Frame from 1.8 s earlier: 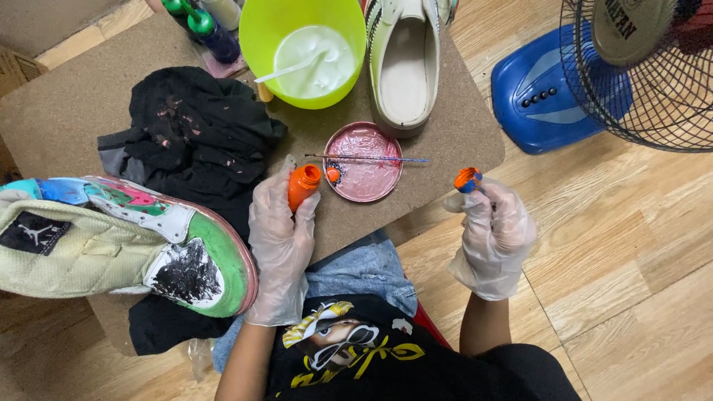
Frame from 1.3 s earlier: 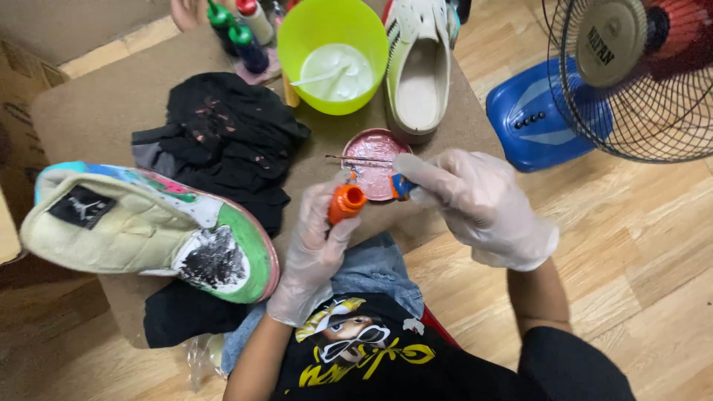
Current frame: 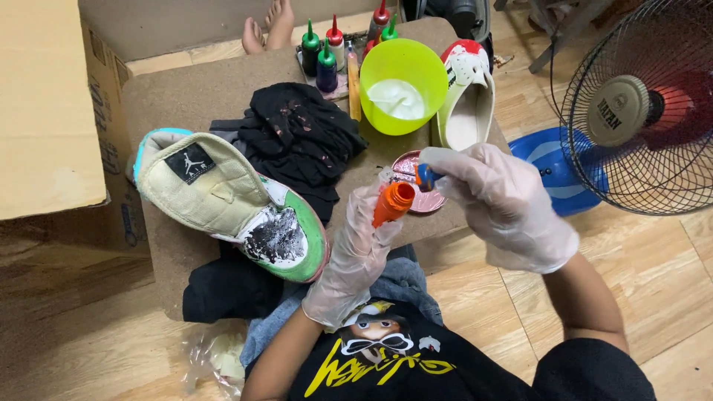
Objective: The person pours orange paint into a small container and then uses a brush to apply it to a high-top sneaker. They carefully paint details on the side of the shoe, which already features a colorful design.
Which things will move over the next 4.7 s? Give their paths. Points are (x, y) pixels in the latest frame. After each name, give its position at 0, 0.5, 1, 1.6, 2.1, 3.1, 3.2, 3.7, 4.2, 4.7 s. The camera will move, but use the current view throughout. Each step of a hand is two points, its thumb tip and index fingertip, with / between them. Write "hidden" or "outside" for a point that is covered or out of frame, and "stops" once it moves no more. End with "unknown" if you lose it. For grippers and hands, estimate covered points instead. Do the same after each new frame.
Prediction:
orange paint bottle: (391, 205) (399, 210) (399, 214) (412, 214) (406, 202) (404, 206) (405, 203) (407, 203) (413, 205) (402, 212)
blue nozzle cap: (427, 176) (420, 195) (421, 203) (434, 198) (438, 195) (431, 204) (433, 192) (438, 194) (444, 190) (431, 212)
left hand: (400, 218)/(386, 179) (401, 226)/(399, 183) (399, 229)/(390, 188) (393, 211)/(405, 183) (379, 171)/(405, 179) (377, 171)/(398, 180) (399, 189)/(373, 157) (396, 181)/(396, 160) (395, 186)/(388, 162) (376, 165)/(408, 177)
right hand: (441, 174)/(429, 154) (455, 183)/(413, 165) (455, 193)/(421, 184) (466, 205)/(407, 184) (457, 211)/(411, 179) (442, 204)/(407, 178) (446, 213)/(411, 172) (454, 224)/(422, 180) (448, 212)/(441, 181) (456, 220)/(414, 172)

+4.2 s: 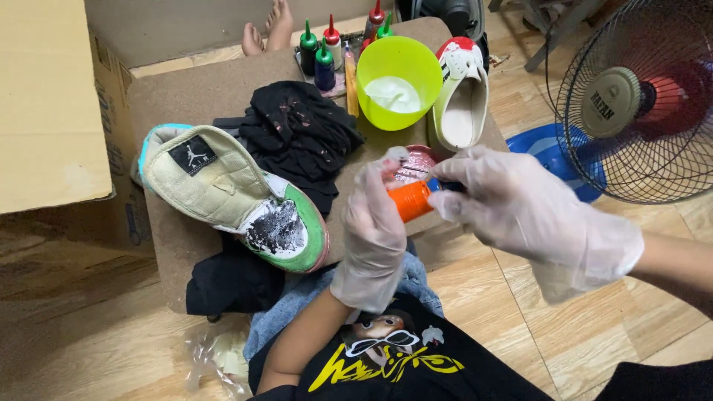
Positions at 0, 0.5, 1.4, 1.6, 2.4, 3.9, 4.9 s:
orange paint bottle: (408, 202) (399, 210) (318, 217) (346, 230) (412, 217) (361, 39) (348, 28)
blue nozzle cap: (438, 186) (425, 207) (394, 211) hidden hidden hidden (346, 7)
left hand: (390, 184)/(382, 160) (371, 164)/(403, 176) (312, 177)/(334, 183) (390, 222)/(396, 209) (401, 181)/(418, 197) (304, 224)/(289, 218) (343, 233)/(348, 213)
right hand: (442, 208)/(434, 178) (450, 215)/(407, 168) (423, 221)/(427, 207) (427, 208)/(423, 195) (424, 198)/(455, 197) outside outside

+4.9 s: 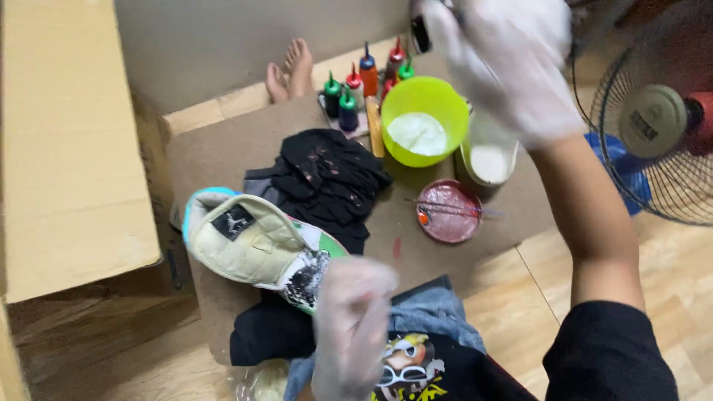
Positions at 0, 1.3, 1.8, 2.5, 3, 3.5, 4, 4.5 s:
thin blue-handled paintbrush: (452, 208) (452, 208) (452, 208) (446, 203) (446, 200) (447, 201) (504, 203) (489, 211)
left hand: (382, 302)/(387, 284) (438, 260)/(446, 238) (467, 284)/(474, 264) (482, 293)/(489, 281) (482, 294)/(493, 281) (476, 290)/(487, 276) (476, 291)/(485, 282) (481, 310)/(490, 287)
right hand: (435, 7)/(454, 18) (477, 214)/(474, 216) (501, 212)/(489, 206) (477, 188)/(485, 189) (482, 185)/(489, 188) (482, 189)/(497, 196) (541, 168)/(550, 182) (483, 190)/(490, 193)

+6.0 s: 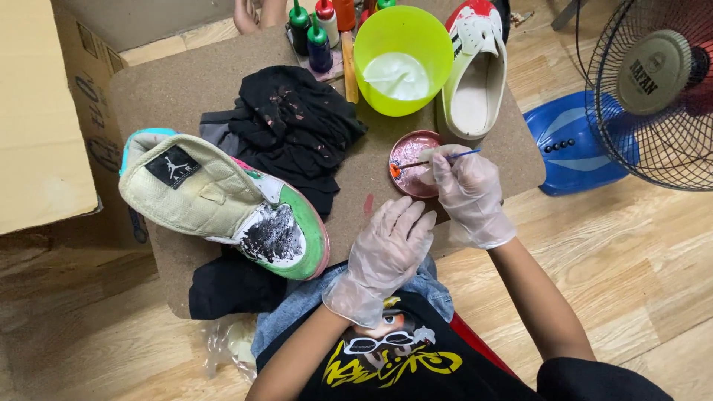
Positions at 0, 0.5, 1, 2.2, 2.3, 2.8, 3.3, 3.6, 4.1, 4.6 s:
thin blue-handled paintbrush: (439, 159) (464, 148) (468, 149) (312, 218) (308, 219) (301, 220) (304, 218) (304, 224) (359, 213) (346, 221)
colorful painted high-top sneaker: (223, 204) (223, 204) (223, 204) (223, 204) (223, 204) (223, 204) (223, 204) (223, 204) (236, 207) (191, 233)
left hand: (428, 238)/(432, 213) (429, 245)/(437, 213) (430, 252)/(440, 225) (348, 276)/(344, 273) (353, 275)/(352, 268) (360, 281)/(366, 259) (363, 269)/(366, 256) (362, 266)/(367, 257) (343, 264)/(323, 275) (245, 318)/(244, 322)
right hand: (438, 154)/(430, 160) (472, 136)/(457, 150) (481, 141)/(475, 143) (302, 207)/(300, 212) (301, 209)/(297, 210) (294, 213)/(299, 215) (287, 209)/(295, 209) (299, 212)/(284, 213) (356, 204)/(352, 199) (348, 212)/(342, 219)

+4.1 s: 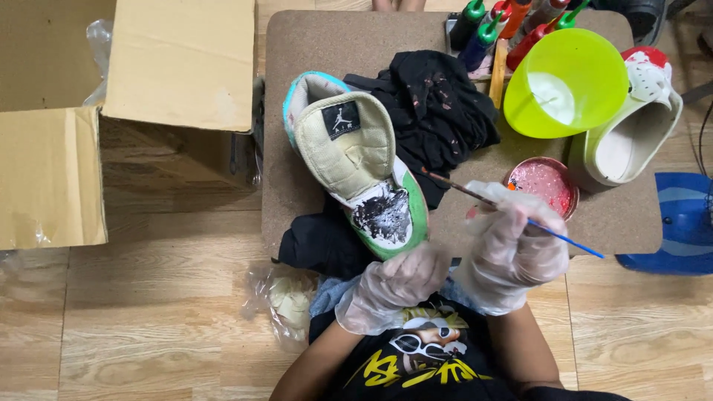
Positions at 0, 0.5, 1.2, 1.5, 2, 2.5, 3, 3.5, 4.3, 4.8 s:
thin blue-handled paintbrush: (513, 214) (469, 215) (417, 191) (425, 187) (440, 182) (472, 168) (491, 172) (538, 184) (499, 242) (464, 251)
colorful painted high-top sneaker: (356, 164) (299, 172) (289, 177) (292, 174) (301, 168) (301, 168) (296, 167) (351, 185) (382, 206) (383, 205)
left hand: (428, 254)/(409, 257) (311, 269)/(315, 273) (311, 265)/(210, 228) (314, 252)/(234, 224) (290, 233)/(233, 233) (343, 165)/(230, 86) (289, 136)/(247, 96) (333, 137)/(310, 103) (372, 168)/(358, 131) (379, 167)/(362, 135)
right hand: (517, 204)/(507, 197) (476, 207)/(463, 212) (431, 177)/(414, 190) (438, 173)/(421, 181) (458, 167)/(445, 178) (497, 158)/(478, 163) (511, 159)/(491, 164) (550, 173)/(535, 179) (509, 233)/(484, 242) (465, 246)/(453, 247)

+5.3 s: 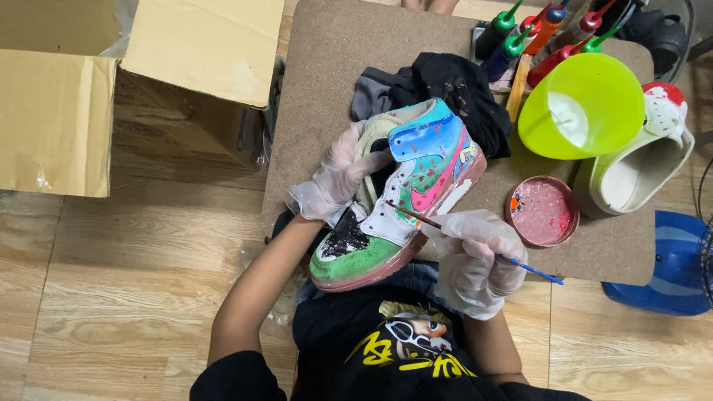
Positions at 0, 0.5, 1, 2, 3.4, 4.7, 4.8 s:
thin blue-handled paintbrush: (474, 242) (491, 230) (484, 229) (480, 225) (479, 227) (594, 195) (591, 194)
right hand: (475, 238)/(460, 240) (491, 222)/(484, 231) (477, 223)/(489, 224) (450, 222)/(462, 226) (476, 223)/(468, 235) (598, 186)/(582, 192) (594, 185)/(577, 191)

